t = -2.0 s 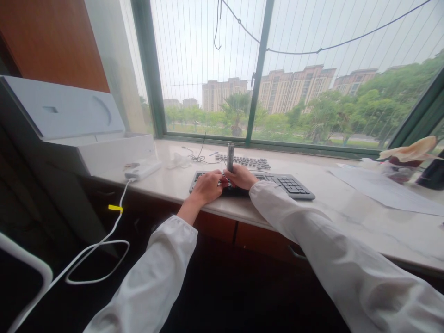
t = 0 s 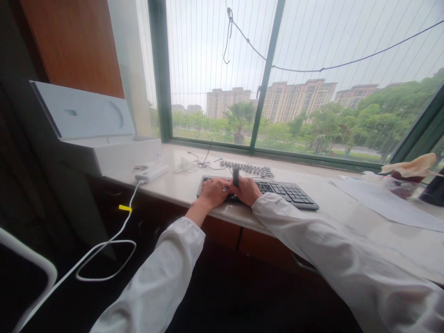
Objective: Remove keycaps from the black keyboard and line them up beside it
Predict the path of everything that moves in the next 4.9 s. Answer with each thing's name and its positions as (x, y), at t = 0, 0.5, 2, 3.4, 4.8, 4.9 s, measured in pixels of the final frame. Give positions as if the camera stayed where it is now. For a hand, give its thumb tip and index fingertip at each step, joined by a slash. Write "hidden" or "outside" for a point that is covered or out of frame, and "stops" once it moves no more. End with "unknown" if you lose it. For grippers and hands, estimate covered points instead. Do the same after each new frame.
gray pen-shaped prying tool: (236, 175) (236, 175) (237, 175) (243, 166) (271, 157) (264, 157)
right hand: (230, 183)/(230, 181) (229, 184)/(230, 179) (230, 183)/(230, 181) (236, 176)/(235, 184) (256, 157)/(252, 164) (252, 159)/(251, 163)

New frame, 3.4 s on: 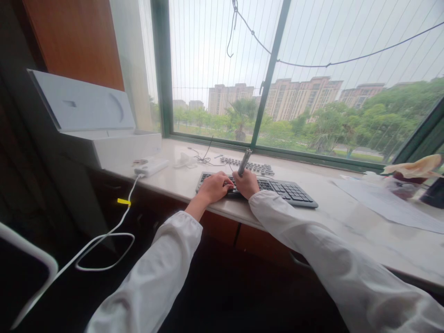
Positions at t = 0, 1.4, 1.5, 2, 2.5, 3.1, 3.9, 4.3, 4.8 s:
gray pen-shaped prying tool: (244, 163) (272, 155) (266, 155) (249, 167) (256, 167) (261, 169) stops
left hand: (232, 186)/(232, 187) (234, 185)/(236, 184) (234, 184)/(235, 183) (243, 185)/(242, 182) (240, 173)/(238, 169) (243, 177)/(242, 170) (242, 177)/(241, 162) (241, 178)/(240, 161) (241, 177)/(240, 168)
right hand: (236, 174)/(236, 181) (257, 155)/(253, 162) (253, 157)/(252, 161) (251, 168)/(252, 165) (241, 169)/(246, 166) (246, 172)/(250, 167) (246, 174)/(250, 168) stops

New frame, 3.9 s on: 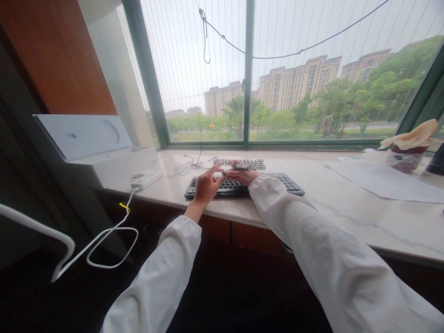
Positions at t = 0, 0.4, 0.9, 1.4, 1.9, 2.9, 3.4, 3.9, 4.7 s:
gray pen-shaped prying tool: (241, 166) (241, 167) (240, 168) (241, 167) (244, 165) (250, 162) stops
left hand: (225, 177)/(222, 163) (225, 177)/(221, 162) (224, 177)/(222, 168) (224, 175)/(223, 169) (225, 172)/(225, 168) (233, 164)/(234, 163) (235, 167)/(235, 164) (235, 165)/(235, 163) (236, 164)/(238, 165)

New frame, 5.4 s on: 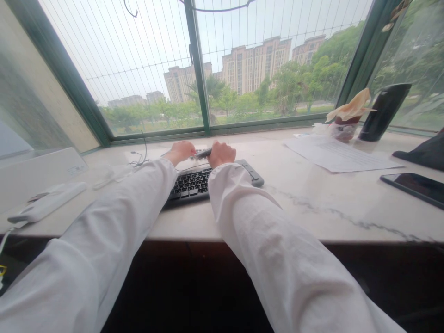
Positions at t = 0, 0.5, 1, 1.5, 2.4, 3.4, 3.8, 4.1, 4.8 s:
gray pen-shaped prying tool: (204, 154) (204, 153) (203, 149) (206, 140) (186, 153) (167, 160) (166, 160) (164, 160) (159, 162)
left hand: (192, 155)/(195, 154) (194, 155)/(195, 155) (183, 141)/(183, 142) (148, 184)/(151, 185) (146, 191)/(155, 191) (147, 197)/(157, 195) stops
right hand: (211, 153)/(214, 151) (210, 152)/(213, 151) (209, 149)/(213, 148) (184, 146)/(189, 157) (163, 163)/(173, 169) (156, 177)/(166, 190) (160, 178)/(164, 191) (158, 178)/(163, 191) (156, 178)/(161, 186)

